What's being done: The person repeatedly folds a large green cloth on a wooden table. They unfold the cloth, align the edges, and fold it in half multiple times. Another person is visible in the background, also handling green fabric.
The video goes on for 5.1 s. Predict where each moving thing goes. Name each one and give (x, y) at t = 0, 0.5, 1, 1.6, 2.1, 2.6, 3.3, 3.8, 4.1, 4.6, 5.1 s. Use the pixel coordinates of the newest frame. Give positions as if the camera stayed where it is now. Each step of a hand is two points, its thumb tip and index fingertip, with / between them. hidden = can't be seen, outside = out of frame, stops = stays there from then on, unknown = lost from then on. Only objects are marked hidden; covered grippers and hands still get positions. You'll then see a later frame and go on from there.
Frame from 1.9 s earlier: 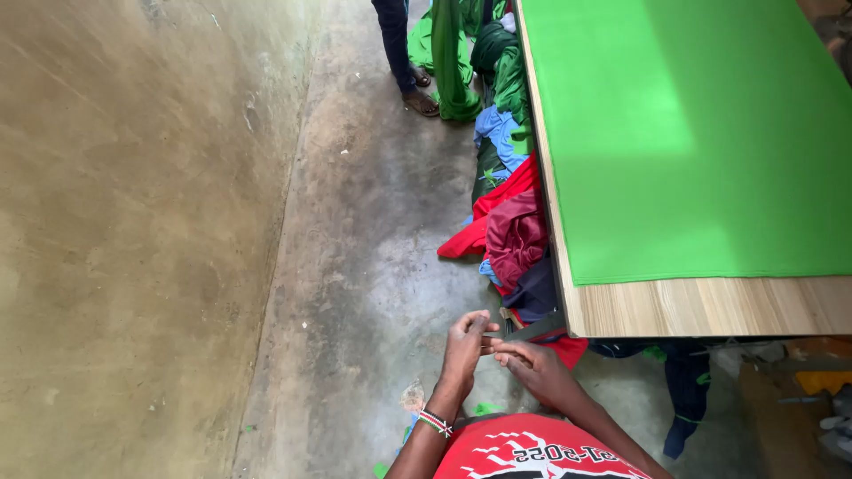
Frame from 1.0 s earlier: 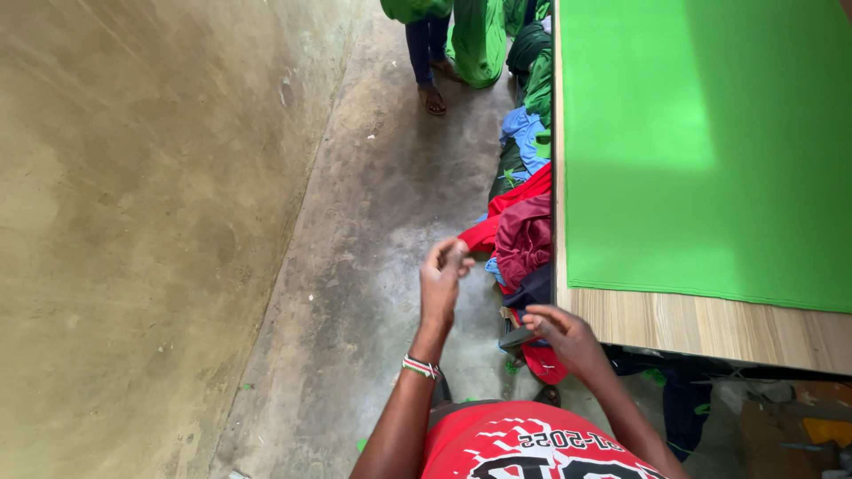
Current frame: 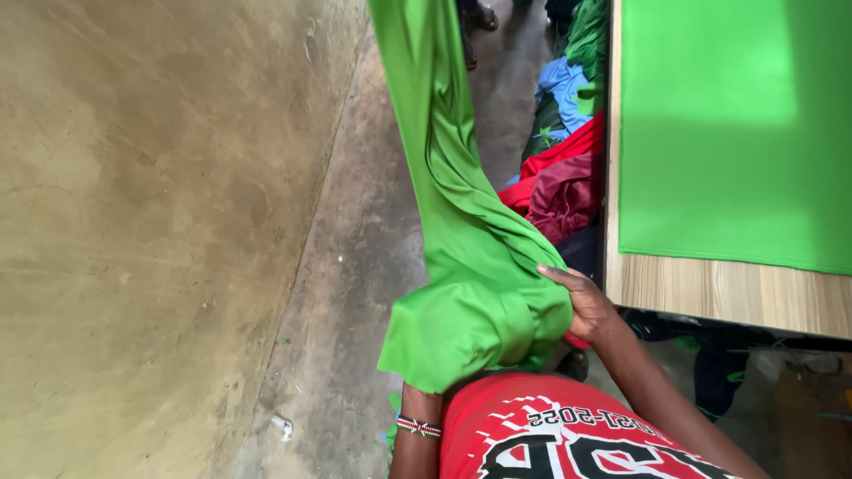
large green cloth: (473, 239) (484, 249) (447, 246) (501, 220) (557, 182) (525, 137) (547, 144) (542, 141) (510, 125) (531, 116) (554, 155)
left hand: (503, 296)/(509, 278) (405, 295)/(404, 279) (319, 336)/(319, 329) (286, 299)/(297, 280) (545, 286)/(527, 268) (501, 249)/(496, 241) (577, 228)/(570, 225) (504, 220)/(499, 217) (506, 225)/(501, 221) (543, 238)/(549, 245) (541, 264)/(540, 265)
right hand: (532, 268)/(522, 263) (529, 294)/(527, 289) (546, 348)/(544, 343) (621, 328)/(618, 312) (587, 311)/(579, 298) (587, 274)/(575, 264) (596, 247)/(591, 222) (591, 239)/(576, 211) (555, 260)/(565, 259) (550, 277)/(551, 274) (558, 290)/(558, 282)

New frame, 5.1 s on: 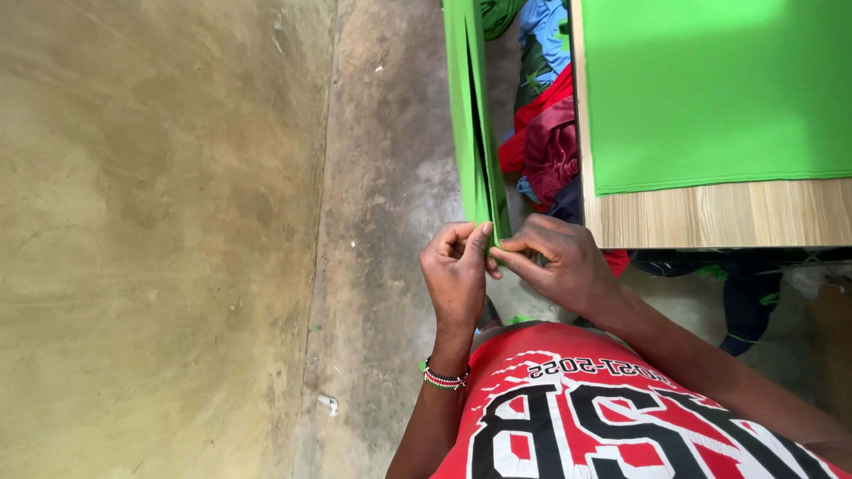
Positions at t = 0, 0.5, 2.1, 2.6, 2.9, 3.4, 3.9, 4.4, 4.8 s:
large green cloth: (473, 120) (499, 136) (260, 87) (249, 107) (322, 91) (653, 6) outside outside outside
right hand: (499, 251)/(497, 243) (503, 251)/(499, 250) (489, 265)/(475, 267) (510, 265)/(505, 264) (600, 234)/(600, 237) outside outside outside outside

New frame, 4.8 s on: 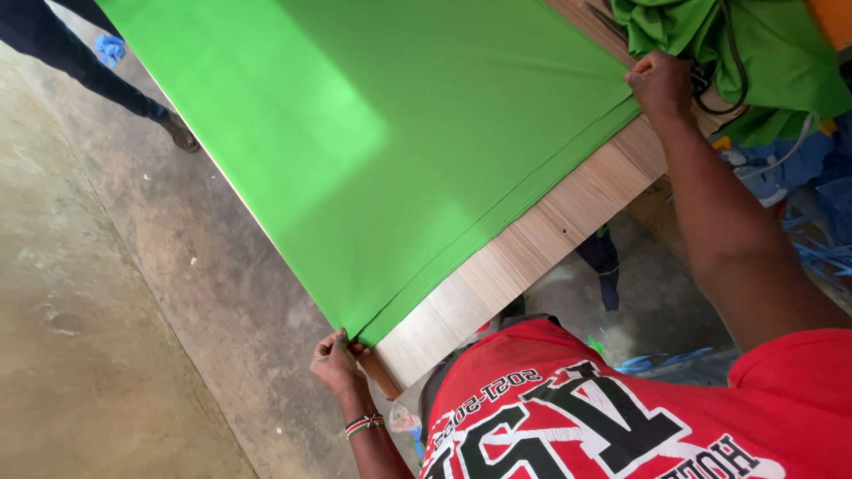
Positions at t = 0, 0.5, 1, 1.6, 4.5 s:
large green cloth: (373, 126) (377, 149) (381, 162) (380, 187) (421, 271)
left hand: (340, 331)/(339, 337) (343, 334)/(341, 339) (348, 341)/(347, 345) (351, 343)/(350, 350) unknown
right hand: (626, 77)/(635, 77) (634, 82)/(636, 85) (648, 91)/(645, 91) (662, 85)/(653, 87) outside

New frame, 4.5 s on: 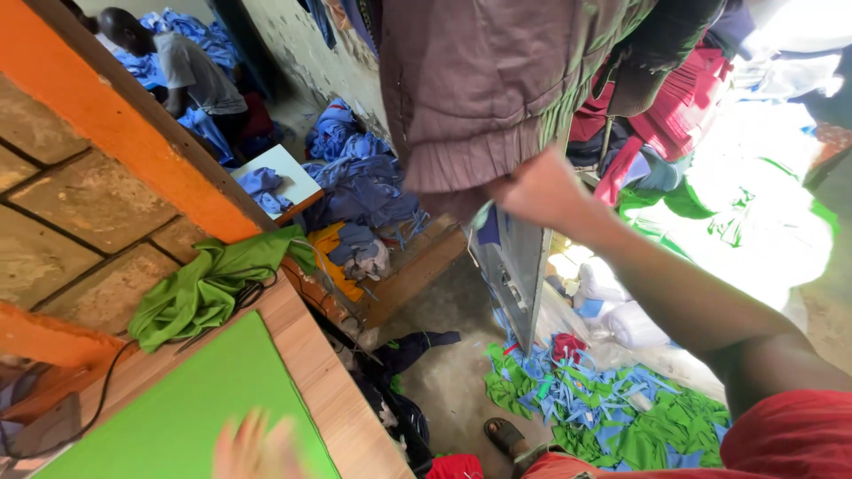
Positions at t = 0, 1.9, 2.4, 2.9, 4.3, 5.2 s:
dark quilted jacket: (499, 87) (409, 78) (470, 143) (591, 148) (562, 266) (490, 374)

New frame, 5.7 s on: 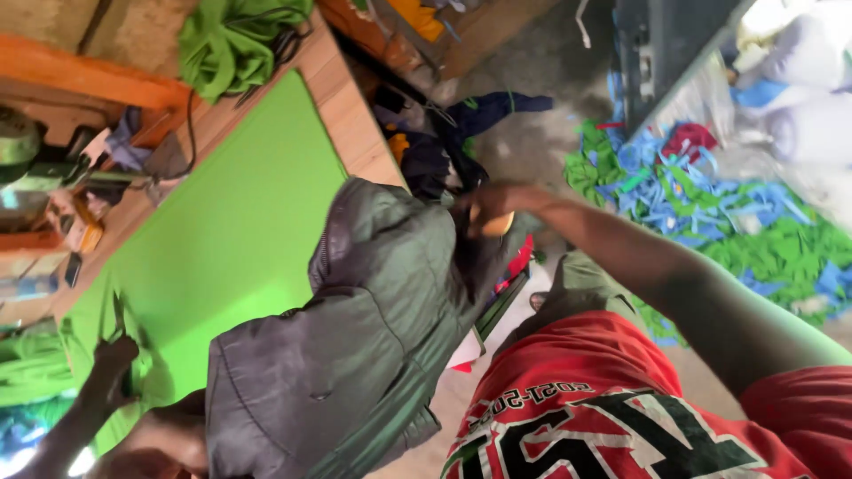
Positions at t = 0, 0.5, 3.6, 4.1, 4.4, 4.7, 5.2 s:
dark quilted jacket: (353, 339) (533, 183) hidden hidden hidden hidden hidden
wooden hanger: (497, 224) (606, 223) hidden hidden hidden hidden hidden
right hand: (477, 235)/(455, 216) (584, 191)/(591, 183) unknown

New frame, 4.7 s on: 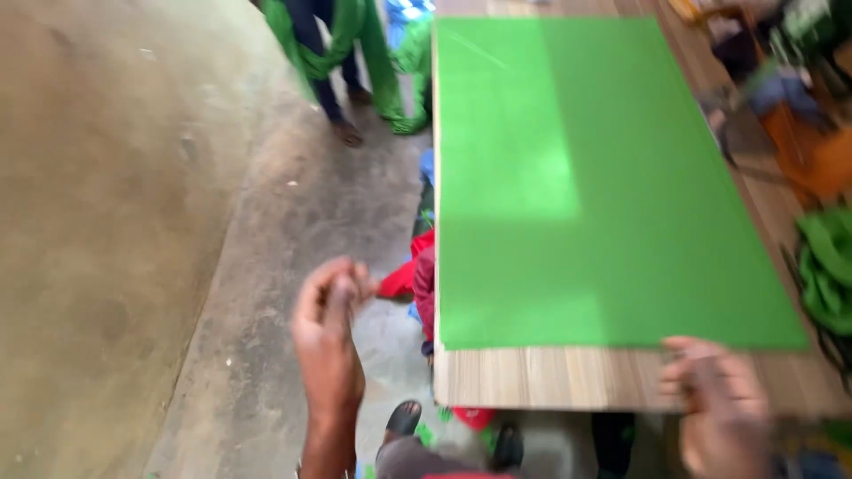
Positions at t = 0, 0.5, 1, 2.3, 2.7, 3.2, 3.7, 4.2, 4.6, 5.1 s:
large green cloth: (353, 53) (291, 207) (413, 282) (375, 308) (372, 332) (414, 263) (394, 242) (415, 259) (393, 251) (400, 262)
left hand: (344, 281)/(349, 266) (253, 358)/(294, 294) (425, 409)/(421, 394) (225, 474)/(244, 444) outside/(143, 465) (365, 397)/(367, 384) (409, 389)/(407, 366) (295, 423)/(294, 405) (387, 413)/(379, 411) (348, 432)/(357, 426)
right hand: (701, 354)/(685, 355) (582, 283)/(542, 270) (427, 394)/(425, 390) (536, 455)/(530, 462) outside (481, 462)/(484, 476) (476, 414)/(467, 417) (606, 325)/(596, 324) (475, 418)/(486, 426) (493, 404)/(492, 403)

